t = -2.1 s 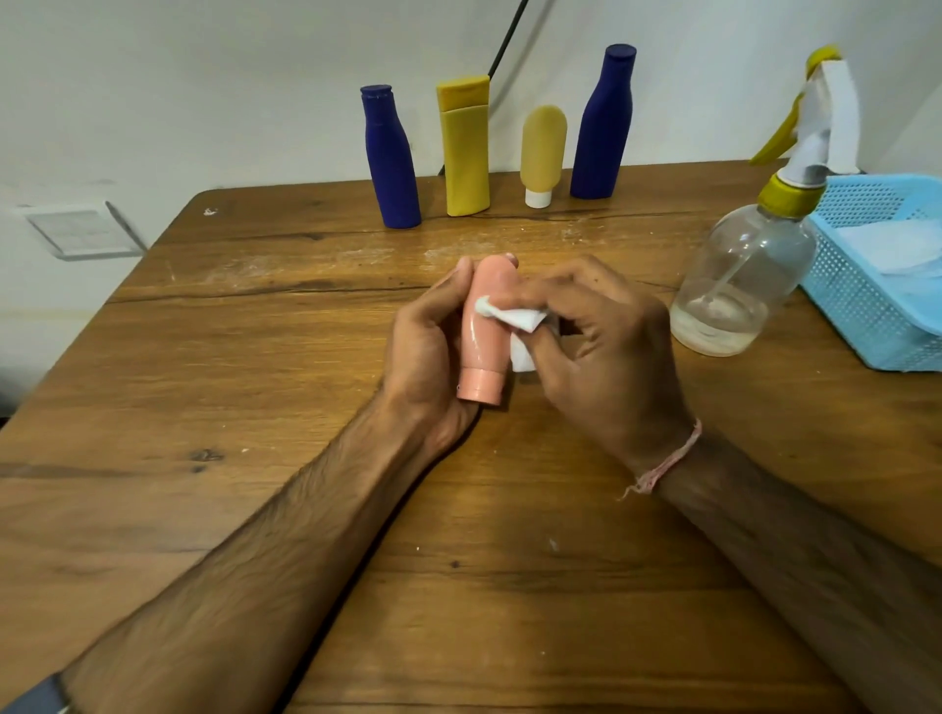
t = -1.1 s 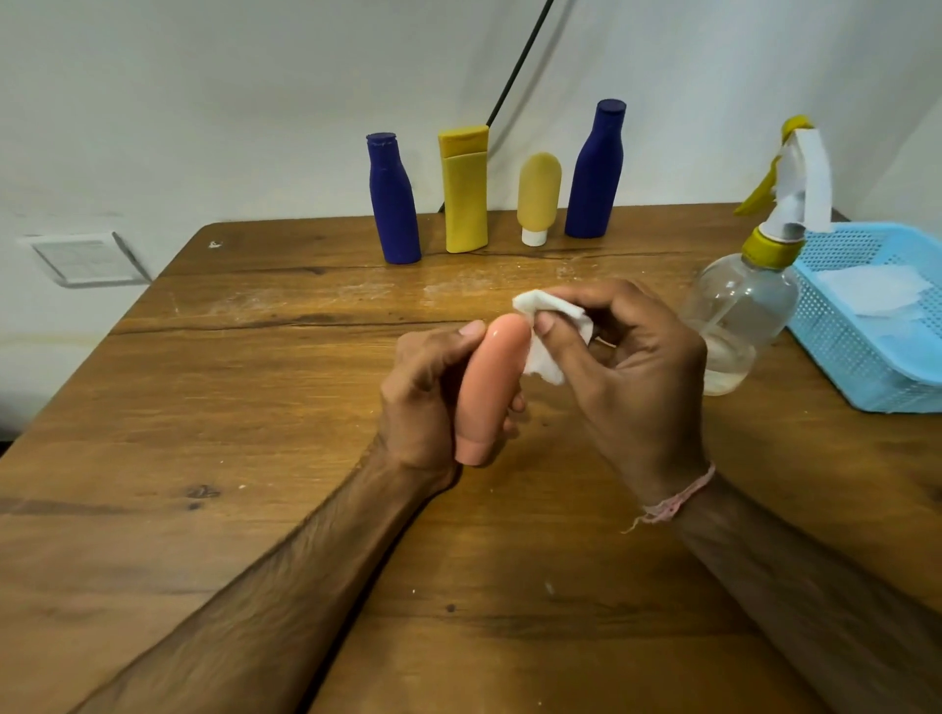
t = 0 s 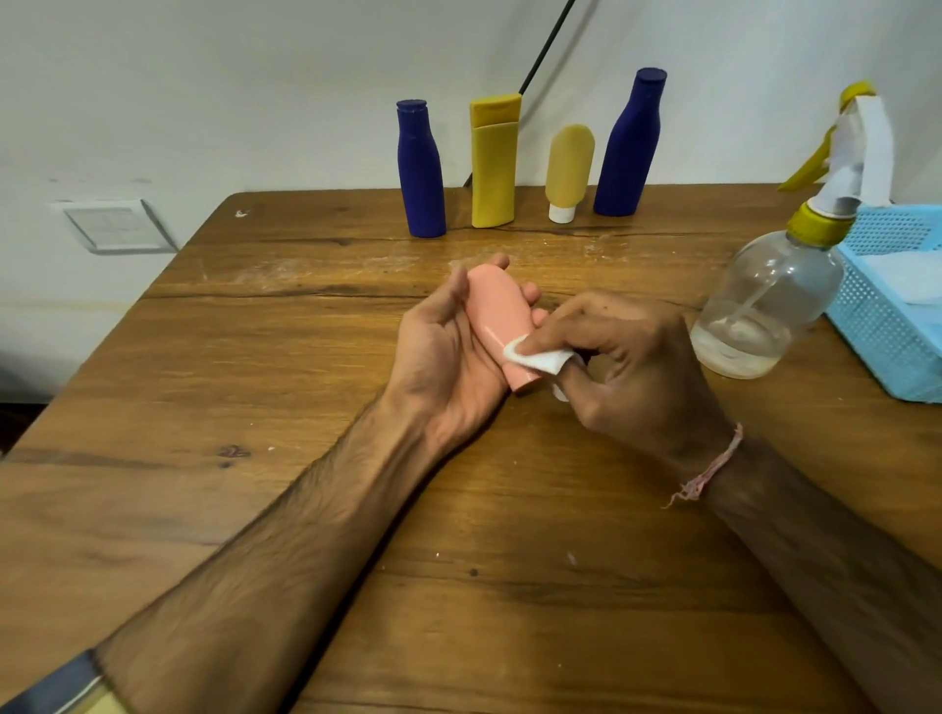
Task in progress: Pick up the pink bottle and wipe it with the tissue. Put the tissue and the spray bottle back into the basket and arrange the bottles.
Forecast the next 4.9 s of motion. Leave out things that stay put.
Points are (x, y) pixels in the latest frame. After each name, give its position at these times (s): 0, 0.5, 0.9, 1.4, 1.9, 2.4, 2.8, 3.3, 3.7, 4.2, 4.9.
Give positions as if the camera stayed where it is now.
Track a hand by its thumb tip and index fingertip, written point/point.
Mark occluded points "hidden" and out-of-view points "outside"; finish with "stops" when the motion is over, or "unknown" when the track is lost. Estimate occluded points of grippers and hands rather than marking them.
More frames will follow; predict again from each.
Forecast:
pink bottle: (502, 324) (499, 322) (646, 126) (707, 174) (698, 169) stops
folded white tissue: (542, 361) (553, 356) (586, 348) (590, 340) (590, 325) (612, 378) outside outside outside outside outside
clear spray bottle: (773, 287) (773, 287) (773, 287) (773, 287) (773, 287) (773, 287) (773, 287) (773, 287) (773, 287) (773, 287) (827, 200)
left hand: (468, 267)/(518, 263) (490, 284)/(498, 262) (675, 98)/(665, 75) (706, 156)/(703, 134) (709, 147)/(703, 95) (694, 327)/(656, 316) (868, 367)/(850, 336) outside (937, 332)/(919, 293) outside (918, 231)/(869, 167)
right hand: (546, 353)/(526, 337) (546, 349)/(533, 330) (568, 329)/(568, 309) (565, 314)/(566, 299) (591, 299)/(577, 294) (578, 365)/(585, 323) (927, 403)/(914, 373) outside outside outside outside

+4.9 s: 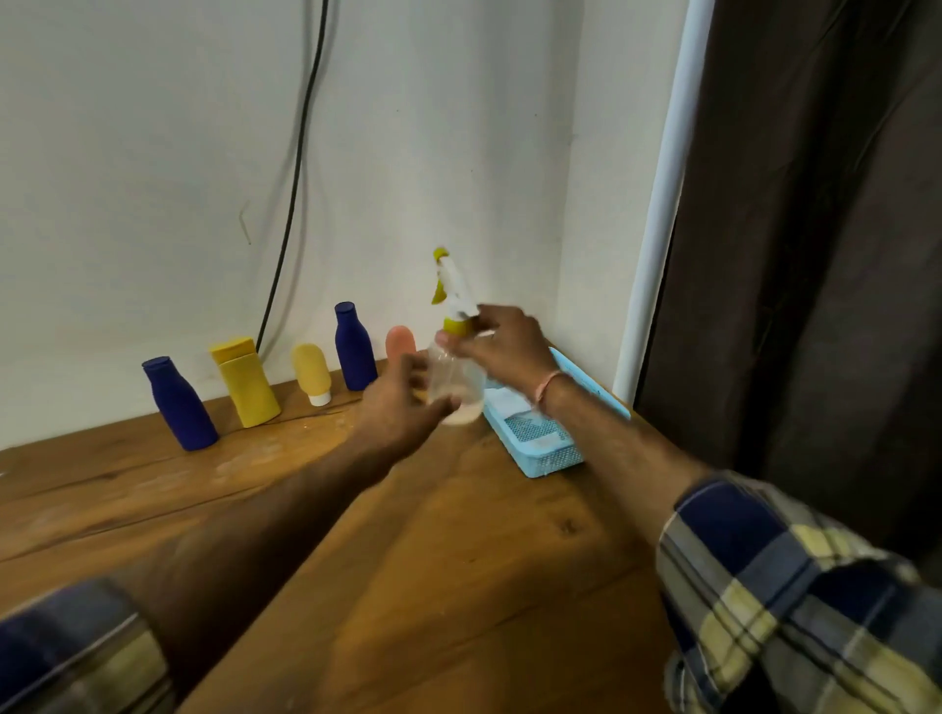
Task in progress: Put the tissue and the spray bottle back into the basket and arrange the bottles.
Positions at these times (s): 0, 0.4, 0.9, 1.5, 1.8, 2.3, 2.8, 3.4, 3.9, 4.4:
clear spray bottle: (458, 367) (562, 364) (542, 327) stops
light blue plastic basket: (548, 423) (548, 423) (547, 413) (537, 366) (524, 352) (525, 348) (516, 346) stops
shorter dark blue bottle: (180, 405) (180, 405) (180, 405) (180, 405) (180, 405) (180, 405) (180, 405) (185, 402) (188, 380) (195, 378)
left hand: (464, 393)/(439, 360) (538, 395)/(533, 372) (525, 422)/(484, 383) (508, 374)/(507, 352) (499, 358)/(494, 344) (498, 350)/(475, 345) (265, 427)/(250, 428) (209, 436)/(172, 413) (214, 412)/(186, 392) (219, 412)/(189, 390)
right hand: (443, 331)/(456, 324) (547, 337)/(550, 320) (592, 394)/(608, 355) (589, 371)/(571, 355) (574, 347)/(562, 340) (570, 328)/(589, 329) (351, 411)/(361, 393) (248, 421)/(273, 403) (242, 402)/(256, 378) (238, 405)/(256, 386)

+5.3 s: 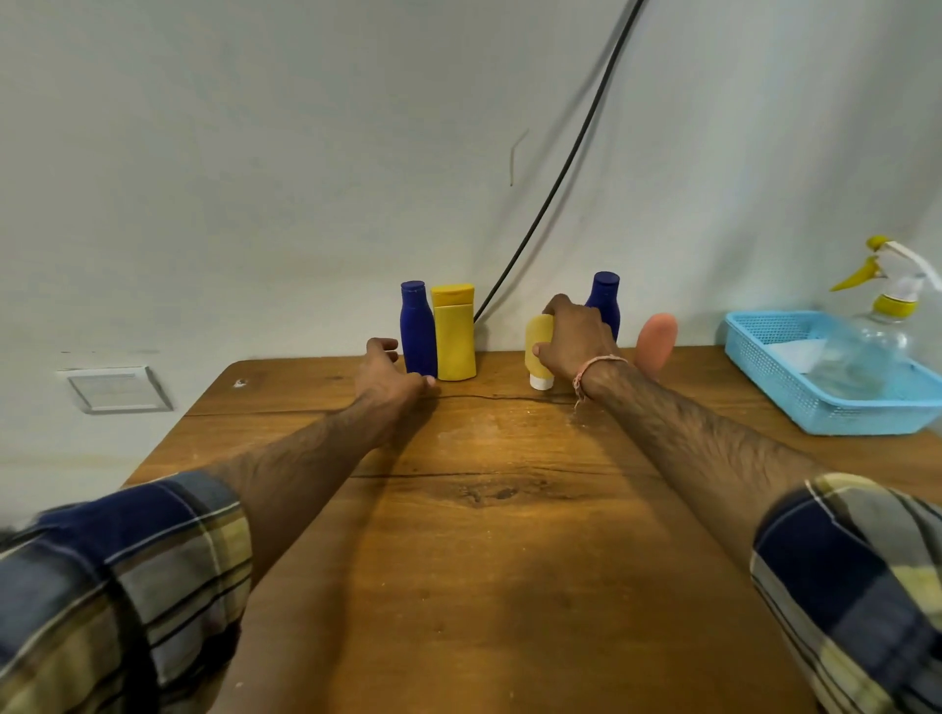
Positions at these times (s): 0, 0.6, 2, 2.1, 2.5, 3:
small yellow tube with white cap: (539, 352) (491, 339) stops
taller dark blue bottle: (603, 309) (603, 309) (592, 325) (585, 325) (530, 322) (522, 323)
right hand: (541, 346)/(552, 312) (476, 328)/(499, 310) (580, 335)/(614, 296) (567, 332)/(598, 298) (520, 324)/(550, 295) (513, 323)/(537, 292)

